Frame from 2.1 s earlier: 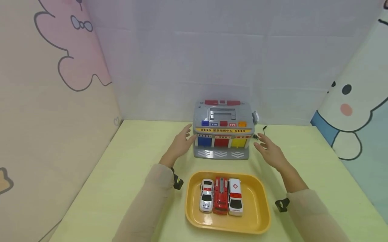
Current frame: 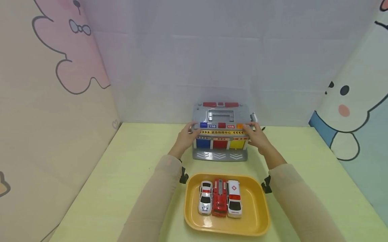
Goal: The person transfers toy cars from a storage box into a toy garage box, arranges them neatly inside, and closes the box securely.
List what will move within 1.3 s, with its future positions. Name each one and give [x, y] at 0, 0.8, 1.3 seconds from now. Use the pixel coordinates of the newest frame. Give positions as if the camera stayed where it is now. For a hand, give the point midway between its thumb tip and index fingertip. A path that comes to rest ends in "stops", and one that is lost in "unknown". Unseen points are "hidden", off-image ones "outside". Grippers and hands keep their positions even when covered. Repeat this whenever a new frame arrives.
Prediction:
right hand: [245, 124] [245, 125] [249, 131]

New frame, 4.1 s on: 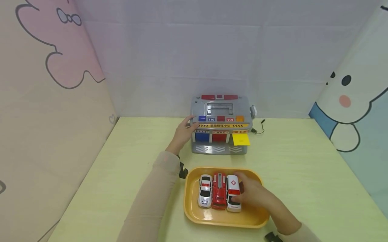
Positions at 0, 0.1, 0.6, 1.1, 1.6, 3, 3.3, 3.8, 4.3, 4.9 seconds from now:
white toy ambulance: [233, 192] [234, 192] [233, 191] [235, 187] [238, 184] [247, 168] [250, 165] [255, 163] [256, 159] [253, 154]
right hand: [231, 187] [231, 187] [231, 185] [233, 181] [236, 178] [246, 161] [249, 159] [254, 156] [255, 153] [252, 147]

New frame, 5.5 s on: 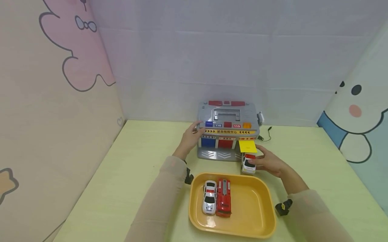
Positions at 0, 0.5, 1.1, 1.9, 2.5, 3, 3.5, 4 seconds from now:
white toy ambulance: [249, 161] [245, 160] [244, 157] [243, 155] [241, 153] hidden hidden hidden
right hand: [249, 152] [245, 152] [246, 151] [250, 150] [249, 148] [249, 145] [252, 143] [258, 133]

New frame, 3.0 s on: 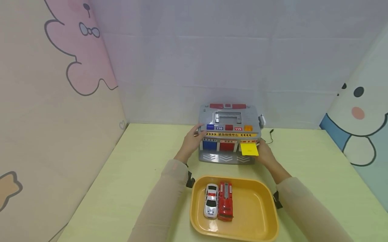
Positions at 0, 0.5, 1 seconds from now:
right hand: [251, 147] [254, 146] [260, 135]

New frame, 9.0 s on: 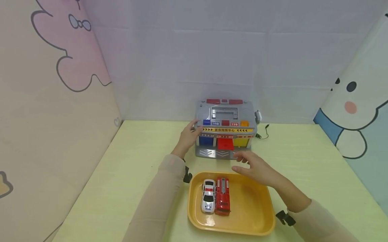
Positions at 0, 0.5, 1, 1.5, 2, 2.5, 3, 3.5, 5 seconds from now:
red toy fire truck: [222, 196] [222, 196] [222, 196] [222, 196] [222, 196] [223, 197] [224, 197] [227, 195] [240, 167]
right hand: [231, 163] [228, 180] [227, 185] [224, 191] [221, 193] [221, 194] [222, 196] [226, 194] [239, 164]

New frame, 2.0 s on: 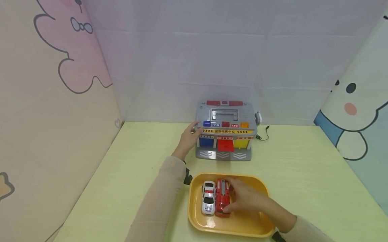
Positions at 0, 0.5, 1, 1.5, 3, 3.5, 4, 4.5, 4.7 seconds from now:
red toy fire truck: [222, 198] [224, 198] [224, 198] [227, 196] [240, 168] [242, 163] [240, 159] [238, 159] [236, 160]
right hand: [221, 194] [221, 196] [222, 197] [226, 195] [239, 165] [241, 159] [239, 155] [237, 154] [236, 155]

